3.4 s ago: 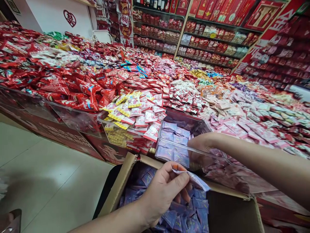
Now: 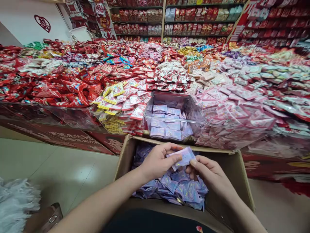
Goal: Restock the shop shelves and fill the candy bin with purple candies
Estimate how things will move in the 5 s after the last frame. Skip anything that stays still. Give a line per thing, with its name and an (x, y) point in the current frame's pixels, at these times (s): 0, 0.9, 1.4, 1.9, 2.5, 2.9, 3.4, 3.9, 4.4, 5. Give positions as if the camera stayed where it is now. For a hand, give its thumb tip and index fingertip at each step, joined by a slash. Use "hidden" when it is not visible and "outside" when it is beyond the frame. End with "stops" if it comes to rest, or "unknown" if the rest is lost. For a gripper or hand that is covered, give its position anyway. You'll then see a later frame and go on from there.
purple candy packet: (182, 157) (176, 150) (194, 111) (183, 127) (186, 130) hidden hidden hidden hidden hidden
left hand: (185, 155)/(184, 149) (179, 150)/(173, 134) (175, 149)/(175, 139) (176, 155)/(179, 146) (178, 160)/(183, 156) (178, 162)/(185, 160) (180, 168)/(186, 166) (179, 177)/(186, 174) (181, 182)/(181, 177) (179, 184)/(181, 177)
right hand: (190, 159)/(188, 168) (183, 159)/(187, 153) (197, 110)/(196, 107) (179, 127)/(181, 124) (180, 134)/(184, 129) (173, 131)/(173, 123) (182, 119)/(179, 120) unknown

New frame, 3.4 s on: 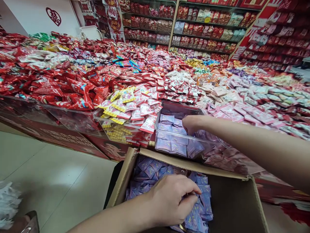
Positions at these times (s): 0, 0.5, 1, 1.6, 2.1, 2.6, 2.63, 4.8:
left hand: (196, 199)/(203, 196) (194, 209)/(202, 204) (193, 213)/(193, 205) (190, 214)/(190, 203) (189, 215)/(189, 203) (186, 215)/(189, 204) (186, 216)/(189, 204) (190, 209)/(191, 182)

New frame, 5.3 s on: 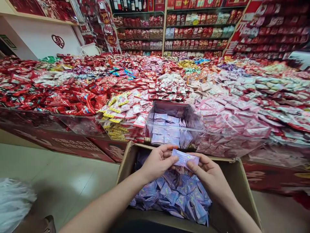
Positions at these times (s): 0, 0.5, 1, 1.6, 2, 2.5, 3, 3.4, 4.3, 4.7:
purple candy packet: (185, 159) (179, 166) (175, 165) (161, 119) (159, 124) stops
purple candy packet: hidden hidden hidden hidden hidden hidden hidden (174, 169) (182, 163) (181, 163)
purple candy packet: hidden hidden hidden hidden hidden hidden hidden (185, 173) (204, 168) (204, 181)
left hand: (182, 160)/(179, 148) (179, 162)/(177, 148) (180, 175)/(175, 144) (174, 174)/(181, 157) (180, 180)/(187, 169) (164, 197)/(161, 186) (165, 192)/(166, 180) (181, 173)/(182, 163) (183, 164)/(178, 156) (181, 164)/(177, 145)
right hand: (188, 162)/(185, 156) (183, 168)/(182, 160) (182, 161)/(184, 168) (166, 119)/(166, 115) (162, 127)/(163, 126) (172, 168)/(173, 172) (167, 203)/(158, 186) (179, 178)/(180, 165) (195, 167)/(203, 161) (195, 179)/(204, 169)

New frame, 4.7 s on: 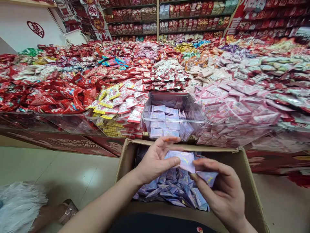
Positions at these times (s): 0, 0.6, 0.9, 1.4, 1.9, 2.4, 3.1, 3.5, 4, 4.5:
purple candy packet: (181, 160) (179, 166) (184, 164) (189, 151) (164, 117) (164, 122) hidden hidden hidden hidden
purple candy packet: (207, 178) (198, 174) (191, 177) (212, 164) hidden hidden (163, 134) (176, 150) (187, 136) (155, 121)
left hand: (182, 161)/(176, 140) (186, 171)/(187, 159) (190, 167)/(189, 158) (180, 160)/(175, 142) (177, 162)/(179, 149) (178, 171)/(185, 158) (176, 162)/(172, 139) (179, 154)/(176, 158) (184, 161)/(182, 155) (182, 173)/(187, 168)
right hand: (197, 175)/(206, 165) (188, 171)/(192, 172) (178, 174)/(178, 164) (196, 162)/(195, 160) (165, 122)/(165, 120) (160, 126)/(164, 125) (147, 115)/(162, 125) (167, 128)/(173, 141) (188, 135)/(191, 134) (157, 127)/(157, 127)

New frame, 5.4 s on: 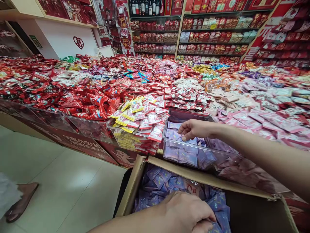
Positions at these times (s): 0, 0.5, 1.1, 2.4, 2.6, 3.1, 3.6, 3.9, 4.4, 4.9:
purple candy packet: hidden (187, 178) (188, 157) (186, 153) (185, 151) hidden hidden hidden hidden hidden
purple candy packet: hidden (207, 194) (195, 189) (205, 205) (206, 205) (206, 207) (207, 210) (206, 208) (208, 210) (199, 195)
left hand: (211, 230)/(218, 225) (202, 182)/(219, 182) (216, 197)/(214, 200) (222, 224)/(219, 213) (221, 223)/(219, 214) (221, 225)/(219, 214) (223, 226)/(219, 216) (222, 227)/(219, 217) (222, 229)/(217, 217) (218, 211)/(211, 194)
right hand: (182, 141)/(179, 135) (204, 177)/(201, 176) (181, 159)/(181, 160) (172, 149)/(176, 148) (177, 140)/(182, 138) (183, 155)/(183, 149) (187, 154)/(186, 149) (189, 164)/(193, 158) (179, 140)/(179, 139) (171, 134)/(172, 134)

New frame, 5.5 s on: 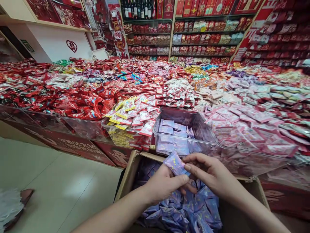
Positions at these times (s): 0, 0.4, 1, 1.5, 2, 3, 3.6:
purple candy packet: (176, 164) (185, 180) (197, 128) (197, 129) hidden hidden hidden
left hand: (194, 174)/(192, 169) (198, 183)/(199, 185) (189, 183)/(191, 171) (189, 197)/(198, 187) (192, 209)/(201, 204) (191, 214)/(191, 209) (189, 216)/(190, 210)
right hand: (185, 166)/(181, 165) (194, 183)/(189, 172) (201, 123)/(197, 125) (190, 119)/(189, 118) (190, 125)/(188, 125) (186, 128)/(188, 126) unknown

